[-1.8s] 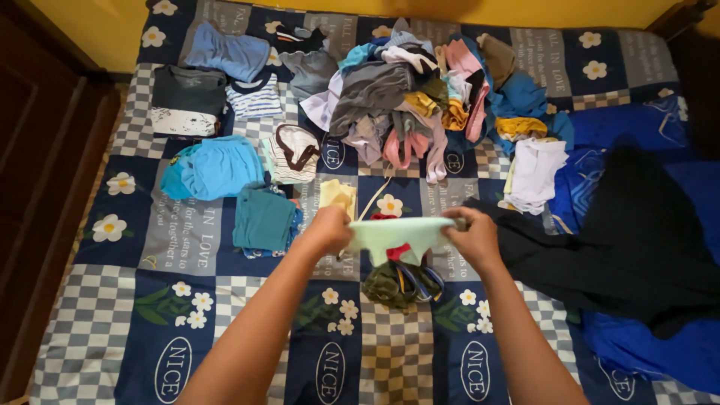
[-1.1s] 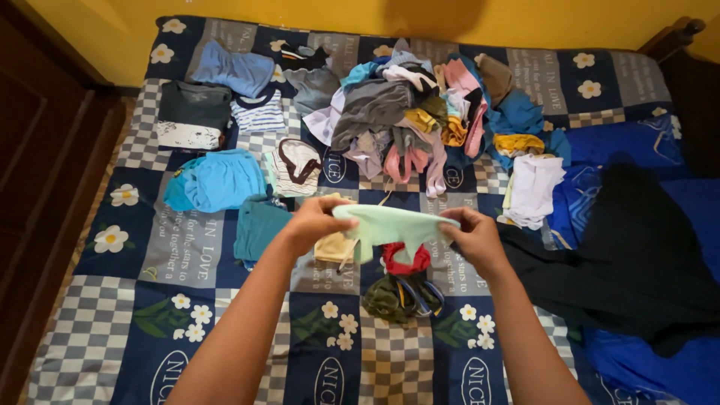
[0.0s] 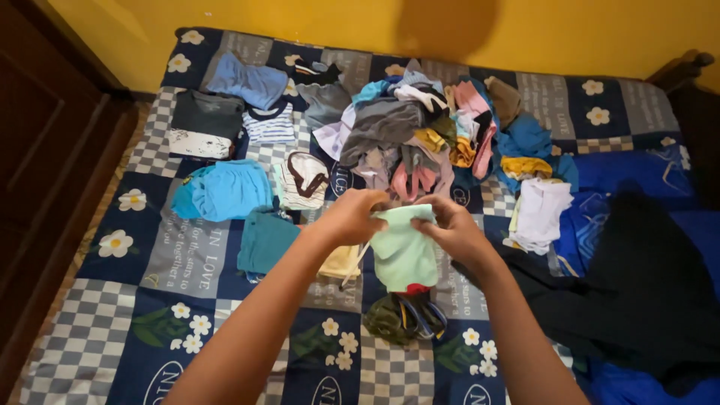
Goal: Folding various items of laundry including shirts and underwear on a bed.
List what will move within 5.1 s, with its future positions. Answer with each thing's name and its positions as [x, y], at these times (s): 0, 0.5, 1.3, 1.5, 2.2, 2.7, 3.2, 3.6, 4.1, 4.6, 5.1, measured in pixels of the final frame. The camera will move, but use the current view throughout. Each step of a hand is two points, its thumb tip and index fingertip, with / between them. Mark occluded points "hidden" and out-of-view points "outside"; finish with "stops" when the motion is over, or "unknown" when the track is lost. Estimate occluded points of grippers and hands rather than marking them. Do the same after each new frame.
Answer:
mint green underwear: [404, 247] [385, 248] [339, 213] [343, 234] stops
red underwear: [417, 289] [417, 289] [417, 289] [402, 279] [412, 259] [429, 238] [405, 266] [412, 288] [407, 300] [398, 275] [417, 240]
left hand: [385, 227]/[388, 196] [371, 231]/[376, 216] [323, 268]/[325, 260] [329, 279]/[330, 279] [409, 248]/[412, 246] [426, 209]/[431, 215] [418, 243]/[394, 220] [371, 265]/[370, 248] [374, 292]/[379, 272] [358, 231]/[356, 226] [336, 238]/[349, 224]
right hand: [413, 227]/[411, 215] [407, 230]/[406, 221] [362, 281]/[358, 262] [408, 271]/[406, 265] [425, 240]/[430, 237] [460, 223]/[457, 217] [430, 265]/[432, 258] [430, 280]/[434, 269] [460, 300]/[458, 283] [434, 312]/[420, 291] [463, 259]/[469, 241]

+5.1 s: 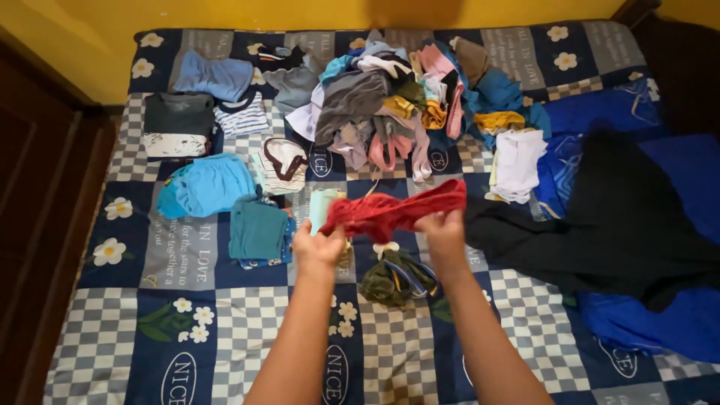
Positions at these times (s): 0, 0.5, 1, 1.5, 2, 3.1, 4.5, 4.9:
red underwear: [391, 210] [380, 249] [375, 260] [388, 251] [382, 230] [401, 222] [404, 201] [404, 201]
pink underwear: [389, 151] [389, 151] [389, 151] [389, 151] [389, 151] [389, 151] [374, 178] [386, 216]
left hand: [314, 219]/[324, 204] [335, 235]/[321, 237] [327, 235]/[333, 231] [359, 242]/[353, 233] [356, 223]/[363, 228] [394, 224]/[396, 216] [359, 183]/[374, 188] [383, 207]/[389, 210]
right hand: [430, 217]/[434, 200] [424, 238]/[412, 236] [420, 253]/[420, 242] [413, 239]/[431, 221] [399, 238]/[393, 217] [408, 220]/[400, 225] [384, 195]/[395, 208] [416, 233]/[411, 232]

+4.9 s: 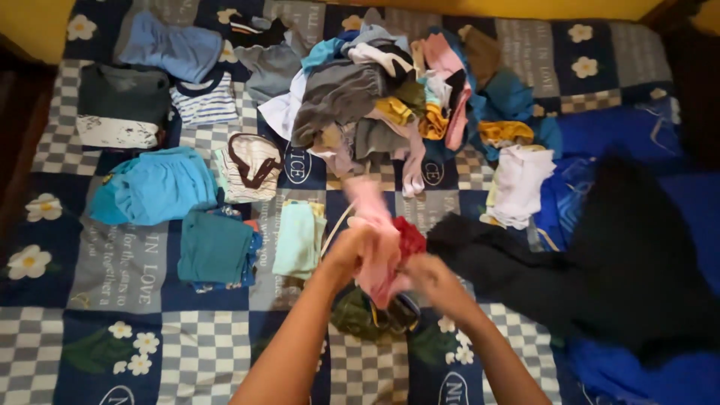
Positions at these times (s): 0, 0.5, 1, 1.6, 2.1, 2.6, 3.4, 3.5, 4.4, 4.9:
pink underwear: [377, 242] [389, 267] [376, 280] [379, 286] [391, 287] [446, 300] [356, 242] [342, 241] [360, 231] [394, 270]
left hand: [375, 230]/[380, 231] [388, 253]/[389, 258] [363, 281]/[349, 264] [385, 270]/[390, 268] [370, 284]/[370, 280] [460, 296]/[464, 304] [374, 225]/[375, 218] [402, 238]/[395, 226] [305, 193]/[325, 202] [391, 263]/[383, 257]
right hand: [412, 270]/[405, 267] [398, 278]/[398, 256] [419, 260]/[408, 263] [413, 263]/[419, 253] [446, 274]/[452, 268] [456, 247]/[426, 231] [391, 270]/[396, 234] [389, 250]/[392, 232] [518, 255]/[478, 231] [401, 255]/[385, 241]

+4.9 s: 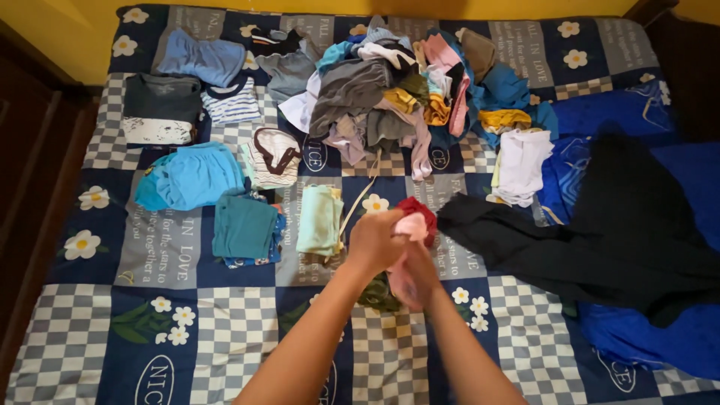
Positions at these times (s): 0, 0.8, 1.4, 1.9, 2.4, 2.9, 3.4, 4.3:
pink underwear: [408, 250] [399, 254] [395, 242] [403, 243] [406, 212] [402, 221] [409, 221] [402, 258]
left hand: [406, 235]/[398, 231] [346, 223]/[344, 216] [347, 205]/[344, 201] [349, 203]/[352, 199] [330, 184]/[328, 178] [320, 189]/[330, 171] [329, 216]/[340, 200] [372, 240]/[374, 238]
right hand: [413, 238]/[398, 227] [459, 236]/[448, 237] [425, 247]/[461, 247] [443, 242]/[435, 237] [486, 211]/[488, 199] [482, 197]/[476, 191] [484, 220]/[470, 212] [425, 240]/[420, 227]

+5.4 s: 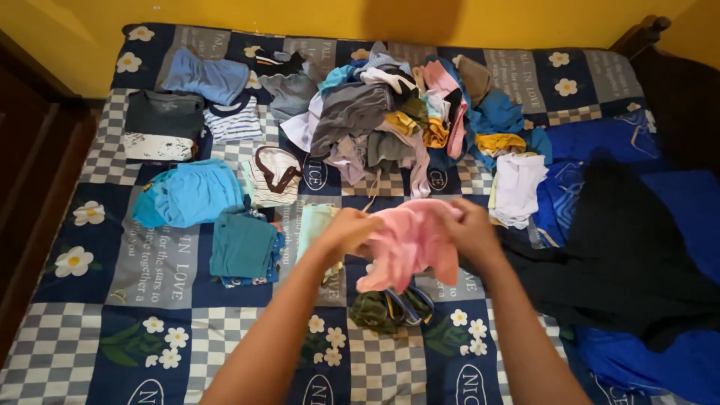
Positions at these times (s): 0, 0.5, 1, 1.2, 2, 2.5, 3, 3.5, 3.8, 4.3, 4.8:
pink underwear: [411, 241] [407, 224] [426, 171] [409, 252] [317, 222] [312, 206] [315, 199] [304, 174] [310, 198] [327, 231] [326, 226]
left hand: [382, 225]/[386, 232] [391, 218]/[400, 192] [405, 199]/[408, 200] [385, 248]/[389, 244] [307, 273]/[309, 265] [331, 253]/[326, 252] [333, 226]/[333, 228] [267, 184]/[257, 185] [281, 217]/[264, 204] [343, 281]/[336, 272] [326, 273]/[316, 268]
right hand: [437, 212]/[441, 214] [424, 219]/[416, 206] [439, 213]/[442, 197] [421, 258]/[418, 252] [341, 264]/[338, 256] [338, 246]/[337, 240] [337, 229]/[339, 226] [355, 195]/[357, 191] [352, 256]/[353, 253] [347, 270]/[348, 284] [340, 256]/[344, 239]

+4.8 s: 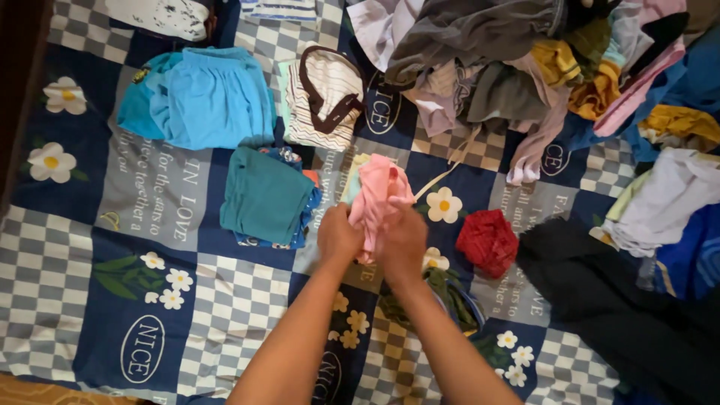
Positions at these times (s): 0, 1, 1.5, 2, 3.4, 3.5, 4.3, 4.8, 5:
pink underwear: [379, 200] [375, 191] [370, 217] stops
pale pinkish-white garment: [538, 135] [538, 135] [538, 135] [538, 135] [506, 282] [473, 318] [447, 387] [420, 358] [429, 353]
left hand: [360, 223]/[349, 212] [352, 243]/[357, 196] [443, 278]/[441, 251] [466, 252]/[457, 238] [445, 261]/[476, 288] [474, 291]/[491, 312] outside/[458, 393] [405, 376]/[416, 361] [417, 352]/[414, 358]
right hand: [385, 223]/[397, 204] [402, 202]/[399, 178] [516, 235]/[511, 235] [516, 213]/[512, 210] [517, 289]/[482, 280] [502, 332]/[455, 327] outside [511, 379]/[499, 378] [514, 381]/[511, 392]

